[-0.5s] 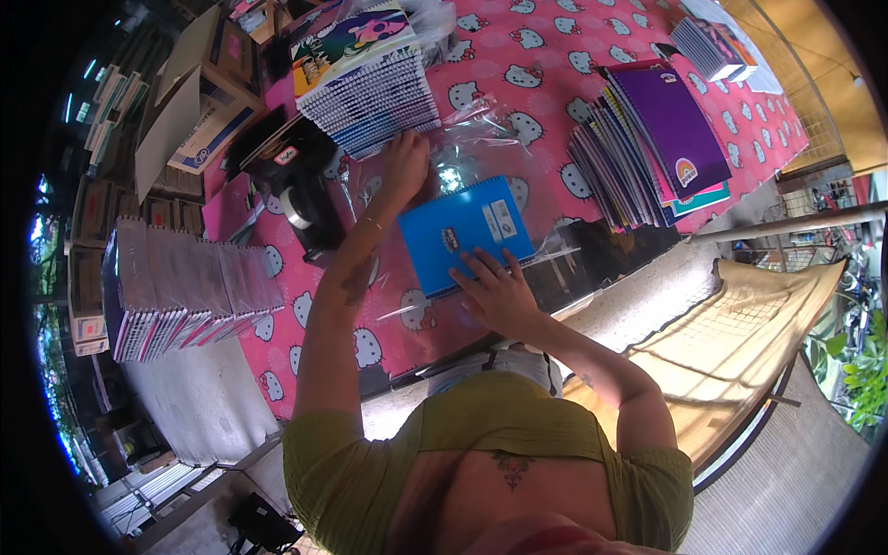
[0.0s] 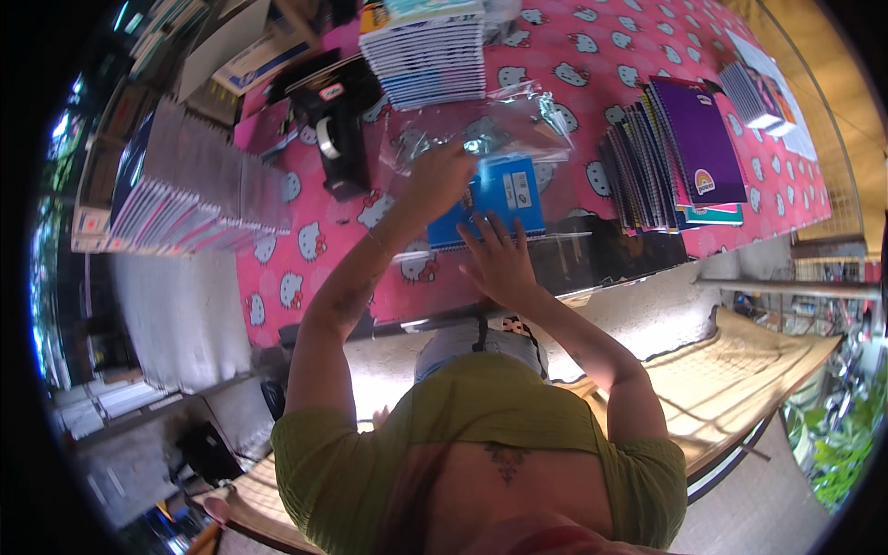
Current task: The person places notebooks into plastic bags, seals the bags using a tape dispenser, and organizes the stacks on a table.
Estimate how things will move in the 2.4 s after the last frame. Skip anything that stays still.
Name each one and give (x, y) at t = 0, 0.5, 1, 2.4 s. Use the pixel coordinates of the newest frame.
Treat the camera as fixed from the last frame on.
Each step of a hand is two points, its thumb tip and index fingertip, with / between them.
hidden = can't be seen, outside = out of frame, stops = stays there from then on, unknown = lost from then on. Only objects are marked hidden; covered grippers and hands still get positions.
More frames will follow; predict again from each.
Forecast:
clear plastic bag: (486, 164) (478, 192) (490, 182) (470, 194)
left hand: (470, 173)/(471, 160) (485, 214)/(483, 205) (492, 217)/(490, 196) (338, 190)/(326, 187)
right hand: (466, 266)/(464, 229) (466, 257)/(465, 225) (409, 211)/(400, 199) (499, 247)/(495, 209)

